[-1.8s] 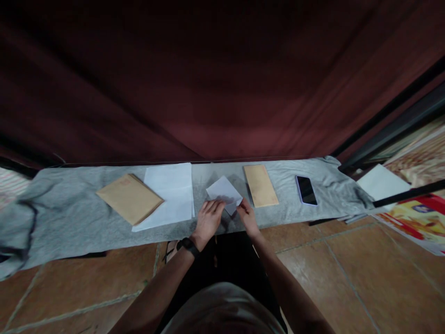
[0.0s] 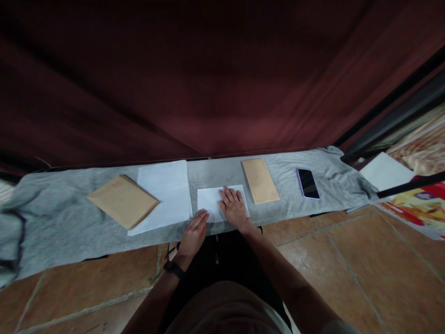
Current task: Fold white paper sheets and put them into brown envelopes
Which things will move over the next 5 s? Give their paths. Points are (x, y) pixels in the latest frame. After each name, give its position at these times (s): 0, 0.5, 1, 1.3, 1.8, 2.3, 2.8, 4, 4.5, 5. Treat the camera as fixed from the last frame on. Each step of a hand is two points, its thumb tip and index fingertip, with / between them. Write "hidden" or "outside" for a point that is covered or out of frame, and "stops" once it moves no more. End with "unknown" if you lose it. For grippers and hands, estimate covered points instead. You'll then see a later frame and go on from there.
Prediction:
left hand: (205, 225)/(211, 215) (202, 228)/(210, 217) (233, 204)/(230, 192) (228, 202)/(225, 189) (215, 205)/(213, 192) (216, 204)/(215, 192) (221, 208)/(223, 196) (223, 221)/(227, 209) (222, 230)/(227, 219) (221, 235)/(228, 222)
right hand: (220, 203)/(220, 191) (227, 201)/(228, 189) (230, 204)/(229, 191) (229, 202)/(228, 190) (220, 202)/(221, 191) (221, 211)/(218, 200) (229, 228)/(222, 218) (231, 223)/(224, 217) (222, 216)/(218, 205) (222, 204)/(219, 193)

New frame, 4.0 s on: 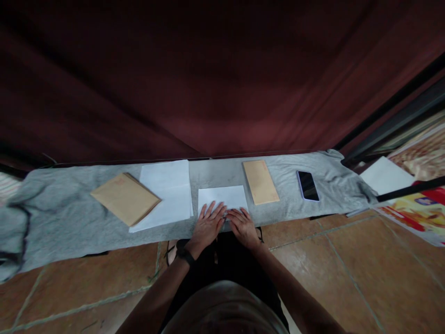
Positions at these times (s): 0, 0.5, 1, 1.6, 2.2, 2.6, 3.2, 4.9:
left hand: (223, 220)/(227, 209) (222, 229)/(227, 219) (221, 234)/(228, 221) (219, 235)/(224, 222) (228, 219)/(227, 206) (228, 204)/(225, 192) (216, 214)/(216, 201) unknown
right hand: (231, 223)/(224, 216) (222, 215)/(219, 205) (222, 204)/(220, 193) (227, 206)/(226, 194) (231, 211)/(231, 199) (231, 211)/(231, 199) (230, 213)/(229, 200) (226, 228)/(222, 216)

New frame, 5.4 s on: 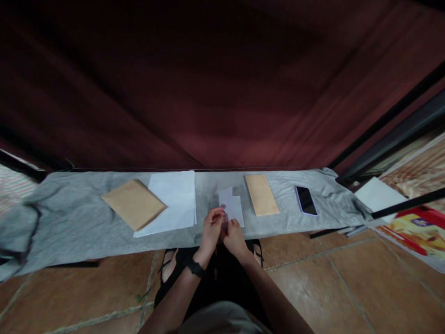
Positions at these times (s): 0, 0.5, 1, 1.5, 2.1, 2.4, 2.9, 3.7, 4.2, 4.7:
folded white paper sheet: (229, 207) (225, 195) (224, 208) stops
left hand: (224, 215)/(225, 212) (209, 213)/(207, 208) (210, 220)/(206, 215) (204, 204)/(205, 192) (223, 217)/(224, 204) (227, 219)/(225, 206) (223, 209)/(223, 199) (217, 211)/(213, 199) (227, 221)/(225, 208) (218, 224)/(217, 210)
right hand: (226, 228)/(222, 221) (229, 212)/(225, 214) (241, 202)/(241, 199) (243, 216)/(245, 219) (251, 222)/(254, 218) (235, 214)/(233, 205) (226, 210)/(223, 200) (236, 210)/(239, 198) (236, 210)/(240, 199) (225, 214)/(226, 202)

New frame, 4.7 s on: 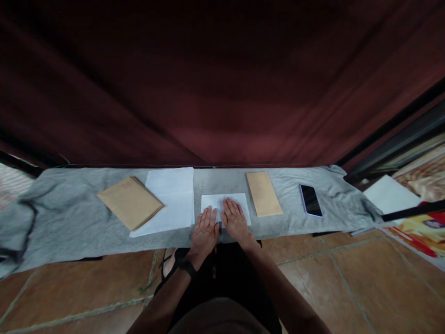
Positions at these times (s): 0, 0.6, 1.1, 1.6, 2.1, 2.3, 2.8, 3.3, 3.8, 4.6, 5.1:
left hand: (217, 225)/(215, 211) (222, 220)/(221, 207) (220, 209)/(218, 197) (218, 218)/(213, 204) (216, 222)/(212, 208) (215, 222)/(211, 208) (210, 226)/(209, 213) (228, 246)/(229, 229) (213, 247)/(210, 229) (228, 209)/(223, 196) (224, 231)/(228, 218)
right hand: (224, 215)/(225, 202) (232, 208)/(235, 197) (232, 208)/(235, 196) (233, 209)/(236, 198) (232, 225)/(232, 212) (220, 234)/(221, 220) (241, 237)/(241, 222) stops

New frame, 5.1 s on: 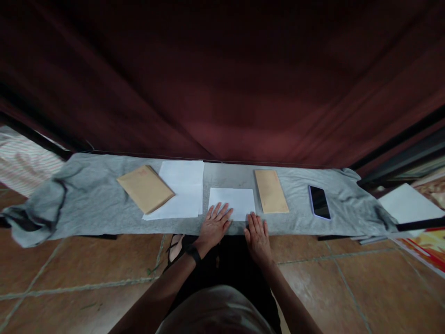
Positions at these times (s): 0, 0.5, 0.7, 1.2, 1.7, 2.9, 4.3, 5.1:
left hand: (230, 222)/(234, 211) (228, 229)/(232, 217) (227, 231)/(231, 218) (227, 233)/(231, 219) (227, 231)/(230, 218) (211, 217)/(229, 213) (214, 228)/(229, 216) (219, 221)/(226, 216)
right hand: (245, 230)/(247, 216) (242, 226)/(241, 213) (247, 222)/(250, 210) (249, 210)/(256, 208) (249, 208)/(252, 211) (230, 236)/(224, 238) (236, 214)/(233, 202) (247, 220)/(242, 216)

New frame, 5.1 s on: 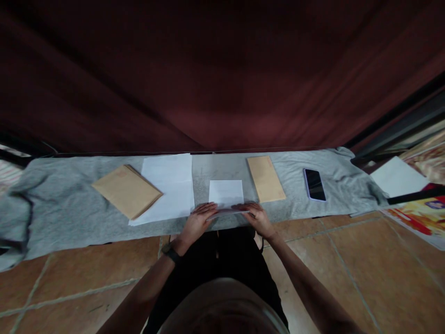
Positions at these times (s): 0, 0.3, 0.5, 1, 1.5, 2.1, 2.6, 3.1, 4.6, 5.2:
left hand: (214, 217)/(220, 211) (214, 206)/(216, 205) (211, 200)/(212, 202) (210, 194)/(210, 197) (210, 191)/(209, 193) (236, 194)/(233, 183) (221, 196)/(220, 183) (221, 197)/(222, 185) (215, 200)/(213, 187) (215, 194)/(214, 185)
right hand: (242, 213)/(237, 210) (243, 204)/(240, 206) (242, 200)/(240, 201) (240, 193)/(242, 190) (239, 188)/(242, 183) (232, 197)/(231, 184) (227, 194)/(229, 183) (223, 195)/(225, 184) (225, 201)/(229, 188) (226, 207)/(236, 190)

